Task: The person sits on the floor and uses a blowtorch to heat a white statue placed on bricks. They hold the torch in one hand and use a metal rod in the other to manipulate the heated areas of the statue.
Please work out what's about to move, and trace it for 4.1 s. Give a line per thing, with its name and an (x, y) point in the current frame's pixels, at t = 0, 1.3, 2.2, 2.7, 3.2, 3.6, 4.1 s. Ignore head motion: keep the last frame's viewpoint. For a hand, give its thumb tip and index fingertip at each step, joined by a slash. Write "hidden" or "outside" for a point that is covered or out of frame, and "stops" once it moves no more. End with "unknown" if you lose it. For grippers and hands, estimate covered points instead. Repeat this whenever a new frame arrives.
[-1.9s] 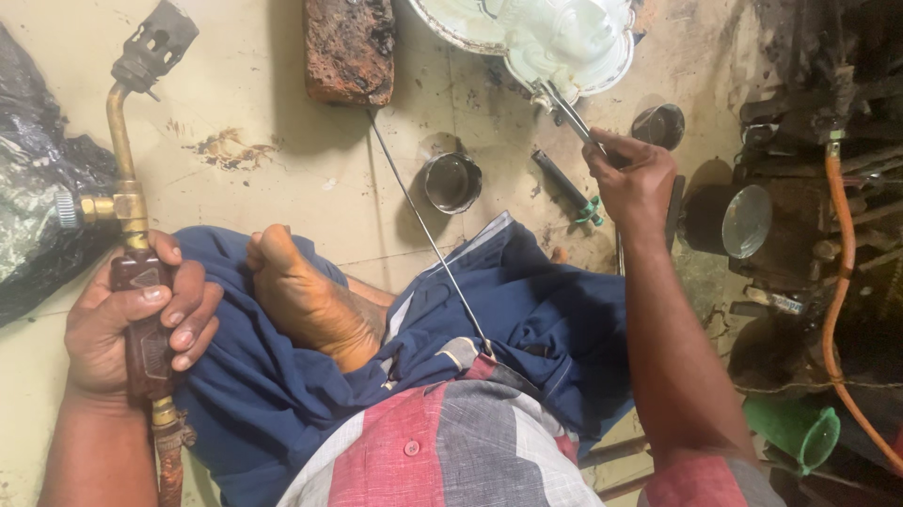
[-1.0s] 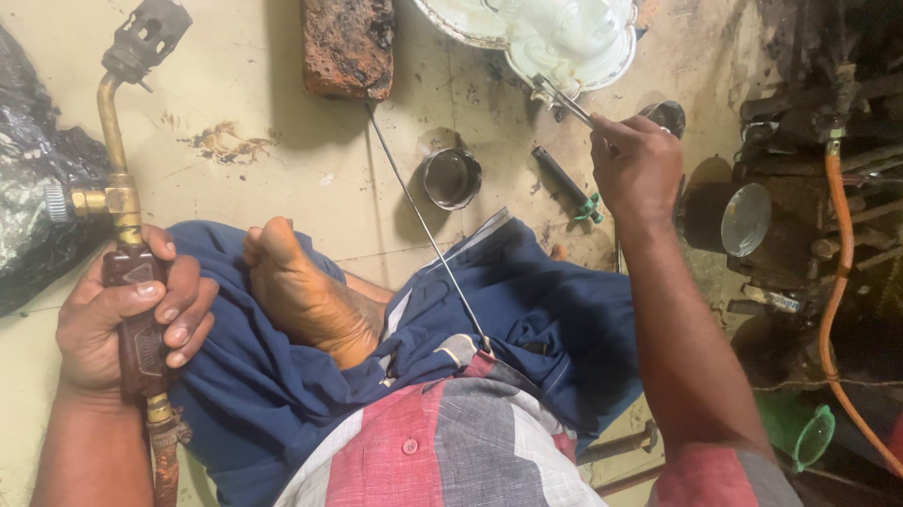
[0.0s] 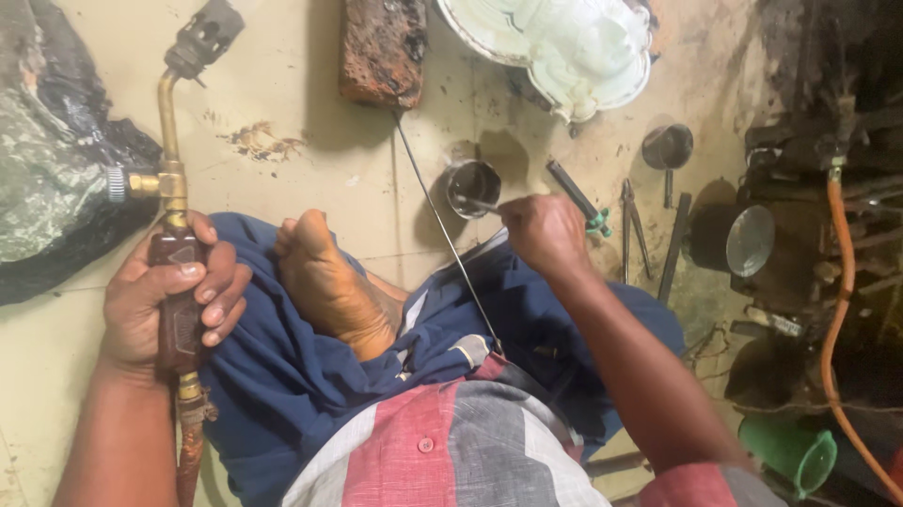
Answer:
brass blowtorch with brown handle: (174, 208) (172, 210) (162, 199) (187, 189) (183, 149) (244, 104) (231, 95)
metal tweezers: (491, 208) (588, 219) (503, 205) (584, 221) (520, 190) stops
dark iron tongs: (634, 228) (634, 228) (634, 228) (634, 228) (613, 207) (607, 209) (595, 179)
left hand: (188, 265)/(208, 235) (185, 259)/(198, 246) (177, 246)/(194, 220) (189, 234)/(201, 224) (204, 202)/(211, 174) (256, 154)/(261, 130) (237, 133)/(252, 116)
right hand: (515, 207)/(503, 200) (602, 248)/(602, 231) (521, 230)/(525, 213) (581, 240)/(583, 215) (598, 235)/(617, 207) (605, 231)/(602, 223) (575, 202)/(572, 172)

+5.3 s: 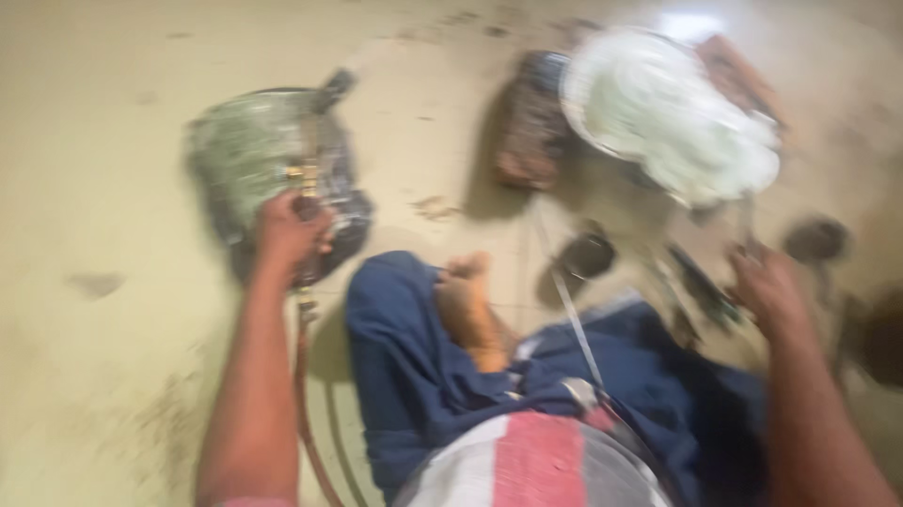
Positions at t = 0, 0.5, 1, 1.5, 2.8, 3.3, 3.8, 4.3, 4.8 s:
brass blowtorch with brown handle: (308, 190) (262, 212) (284, 188) stops
dark iron tongs: (749, 239) (725, 267) (750, 273) (768, 281) (860, 303) (828, 292) (804, 288) (805, 281) (796, 277)
white statue head: (667, 115) (678, 117) (745, 102) (812, 94) outside outside outside outside outside
charred brick with glossy black patch: (533, 121) (533, 121) (533, 121) (538, 118) (532, 109) (532, 109) (541, 99) (535, 95) (537, 90)
red brick with stamped letters: (739, 82) (739, 82) hidden hidden (748, 99) (766, 60) stops
red brick with soot stain: hidden hidden (637, 142) (637, 142) (674, 146) (712, 136) stops
left hand: (330, 213)/(319, 209) (278, 235)/(262, 233) (401, 221)/(391, 192) (556, 120)/(498, 92) (750, 71)/(724, 67) (581, 27)/outside (564, 123)/(512, 46) (530, 82)/(466, 49) (529, 138)/(484, 85)
right hand: (729, 262)/(733, 263) (712, 283)/(713, 253) (726, 292)/(729, 264) (746, 298)/(749, 269) (823, 323)/(825, 290) (798, 312)/(796, 278) (779, 311)/(777, 278) (779, 304)/(777, 270) (773, 302)/(770, 269)

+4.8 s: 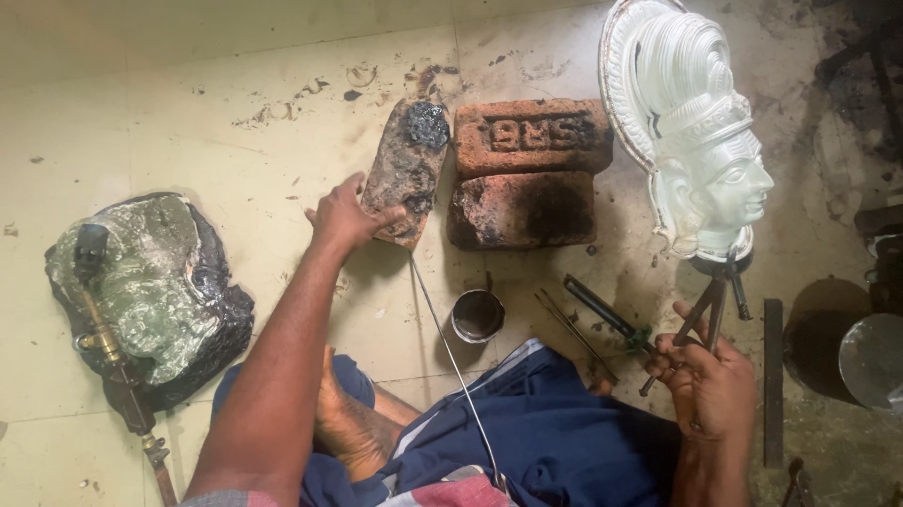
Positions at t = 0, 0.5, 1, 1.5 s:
white statue head: (691, 127) (670, 131) (676, 123) (687, 127)
charred brick with glossy black patch: (406, 170) (383, 141) (379, 137) (347, 109)
left hand: (407, 219)/(358, 176) (320, 143)/(266, 109) (369, 221)/(289, 154) (361, 162)/(286, 68)

